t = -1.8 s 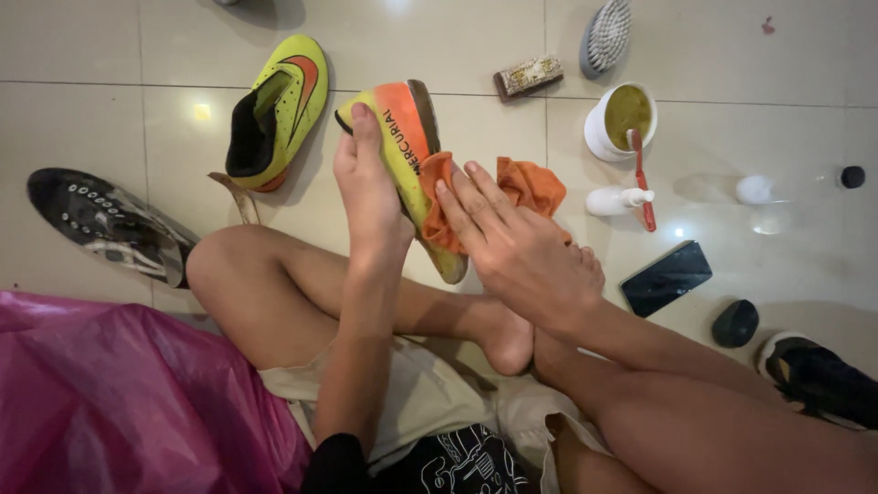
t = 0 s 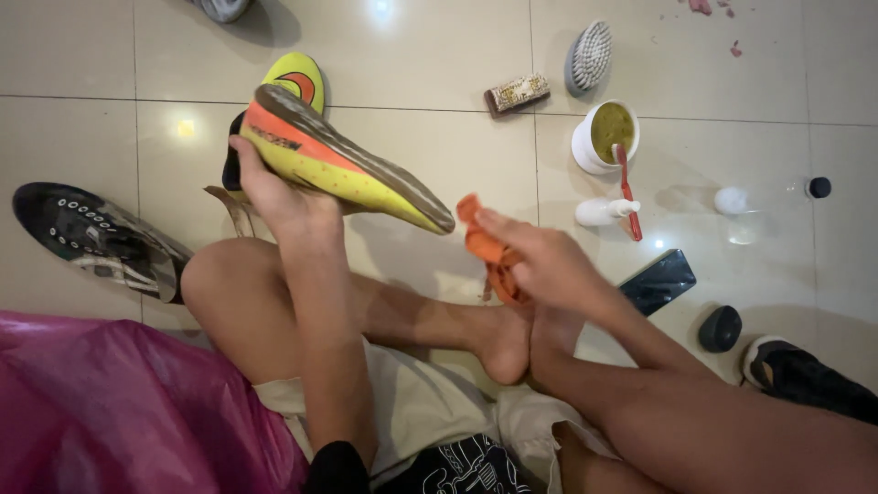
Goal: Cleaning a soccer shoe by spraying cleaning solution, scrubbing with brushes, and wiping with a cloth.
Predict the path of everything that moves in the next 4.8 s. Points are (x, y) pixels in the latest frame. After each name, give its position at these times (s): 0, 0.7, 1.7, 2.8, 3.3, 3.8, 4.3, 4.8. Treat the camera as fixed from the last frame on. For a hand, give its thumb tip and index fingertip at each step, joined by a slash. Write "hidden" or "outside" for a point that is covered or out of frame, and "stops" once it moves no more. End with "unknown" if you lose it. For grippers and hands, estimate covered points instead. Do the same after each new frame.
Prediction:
yellow and orange soccer shoe: (336, 162) (381, 180) (421, 175) (429, 194) (430, 196) (417, 192) (373, 150) (358, 152)
orange cloth: (491, 250) (530, 215) (446, 211) (497, 244) (522, 238) (530, 211) (548, 196) (547, 188)
left hand: (223, 141)/(259, 124) (297, 120)/(333, 116) (368, 136)/(411, 136) (368, 133)/(403, 132) (364, 131)/(398, 132) (358, 117)/(390, 124) (364, 72)/(355, 100) (346, 76)/(322, 92)
right hand: (524, 263)/(479, 221) (554, 199)/(554, 152) (467, 224)/(432, 196) (479, 240)/(478, 224) (496, 257)/(514, 213) (523, 222)/(532, 173) (584, 186)/(563, 157) (584, 177)/(563, 161)

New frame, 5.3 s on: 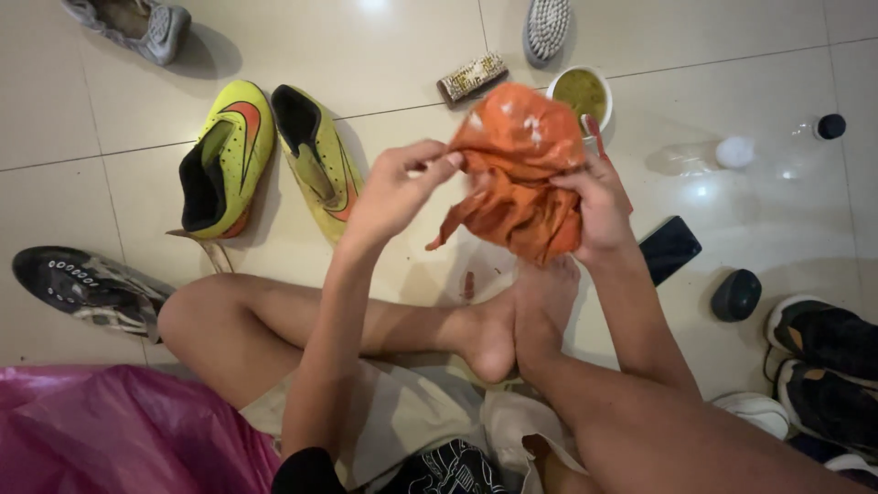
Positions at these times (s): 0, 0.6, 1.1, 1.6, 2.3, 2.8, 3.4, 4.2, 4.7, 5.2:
orange cloth: (514, 176) (528, 207) (512, 206) (483, 247) (498, 287) (439, 176) (454, 182) (462, 222) stops
left hand: (459, 164)/(464, 175) (475, 228)/(477, 203) (388, 226)/(398, 227) (411, 265)/(399, 183) (430, 326)/(413, 332) (339, 80)/(332, 90) (397, 191)/(392, 179) (447, 213)/(434, 179) (442, 235)/(431, 194) (440, 249)/(418, 206)
right hand: (557, 178)/(554, 152) (604, 156)/(580, 142) (598, 174)/(619, 152) (532, 253)/(498, 216) (618, 322)/(568, 293) (548, 77)/(533, 58) (563, 146)/(550, 134) (461, 202)/(451, 165) (471, 193)/(463, 156) (471, 189)/(467, 149)

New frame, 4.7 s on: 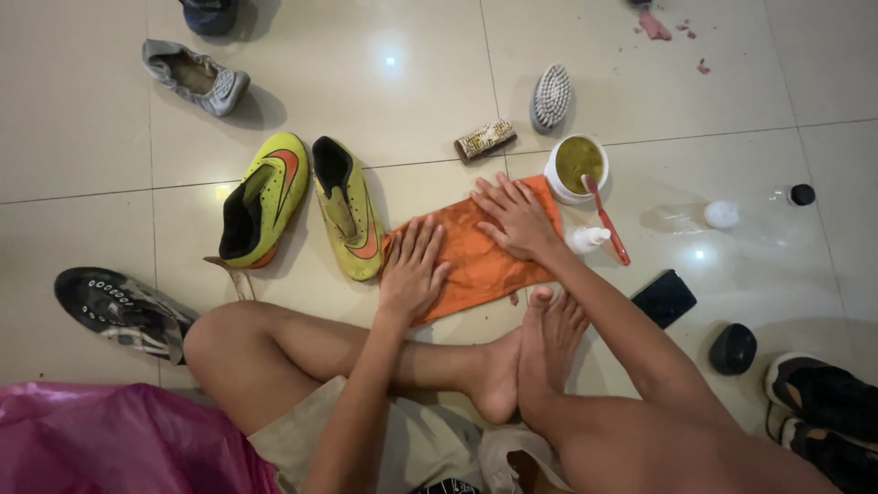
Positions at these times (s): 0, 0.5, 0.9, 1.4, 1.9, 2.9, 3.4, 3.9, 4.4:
orange cloth: (469, 252) (471, 251) (470, 268) (470, 273) (498, 251) (462, 297) (492, 249) (484, 232) (480, 255)
left hand: (449, 265)/(440, 226) (446, 278)/(428, 238) (447, 243)/(432, 218) (454, 240)/(452, 235) (510, 268)/(486, 190) (458, 291)/(435, 293) (437, 280)/(447, 253) (464, 246)/(440, 199) (429, 211)/(454, 213)
right hand: (476, 227)/(470, 195) (476, 224)/(473, 189) (477, 241)/(479, 224) (472, 263)/(487, 258) (509, 232)/(514, 214) (492, 303)/(521, 245) (522, 207)/(521, 195) (489, 202)/(491, 189) (502, 216)/(490, 212)

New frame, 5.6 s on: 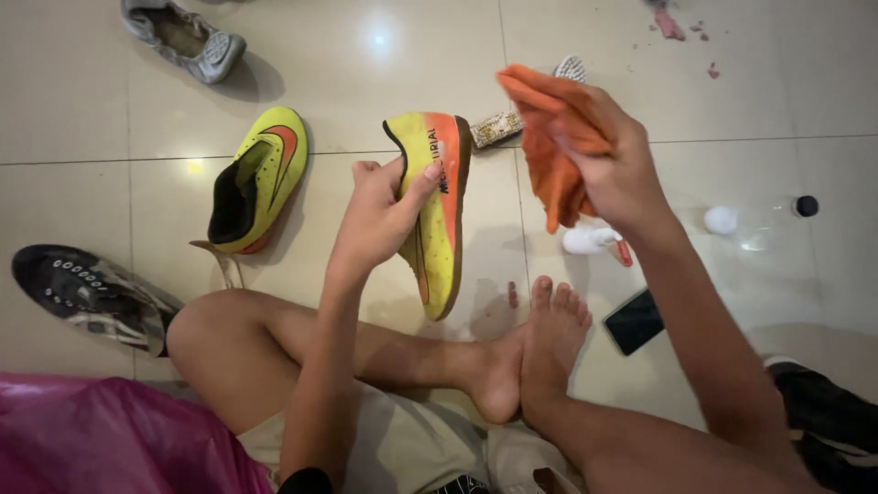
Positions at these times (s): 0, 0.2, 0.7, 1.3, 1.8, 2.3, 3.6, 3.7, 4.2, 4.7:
yellow and orange soccer shoe: (435, 209) (451, 213) (447, 232) (421, 205) (400, 207) (395, 204) (370, 211) (373, 215) (404, 218) (435, 185)
orange cloth: (556, 137) (525, 117) (494, 200) (436, 250) (447, 274) (465, 278) (500, 250) (503, 250) (506, 248) (503, 225)
left hand: (435, 174)/(425, 204) (443, 176)/(435, 210) (457, 180)/(455, 213) (387, 150)/(408, 195) (355, 146)/(378, 172) (345, 150)/(367, 169) (351, 151)/(354, 176) (357, 152)/(354, 177) (393, 175)/(364, 165) (525, 238)/(492, 212)
right hand: (552, 131)/(536, 80) (550, 156)/(486, 68) (519, 225)/(479, 163) (460, 268)/(424, 233) (439, 320)/(399, 299) (446, 333)/(419, 317) (519, 221)/(509, 211) (518, 218)/(512, 205) (541, 208)/(527, 197) (525, 210)/(511, 195)

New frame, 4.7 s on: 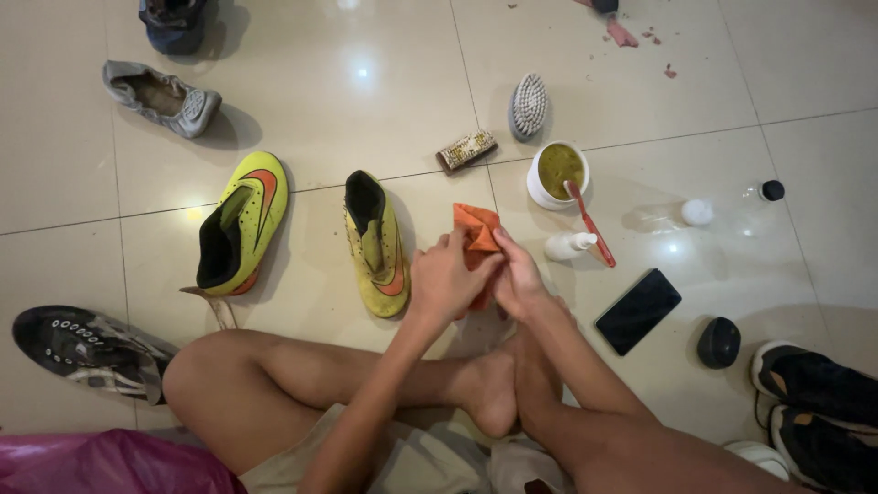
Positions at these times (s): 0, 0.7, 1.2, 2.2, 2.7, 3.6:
orange cloth: (477, 247) (478, 262) (450, 244) (509, 169) (471, 202) (448, 247)
left hand: (497, 258)/(465, 236) (462, 250)/(466, 253) (426, 221)/(415, 217) (441, 234)/(441, 221) (426, 211)/(424, 214) (417, 243)/(405, 242)
right hand: (497, 230)/(484, 217) (491, 223)/(489, 222) (503, 214)/(507, 193) (558, 150)/(548, 99) (530, 264)/(528, 241) (511, 213)/(507, 194)

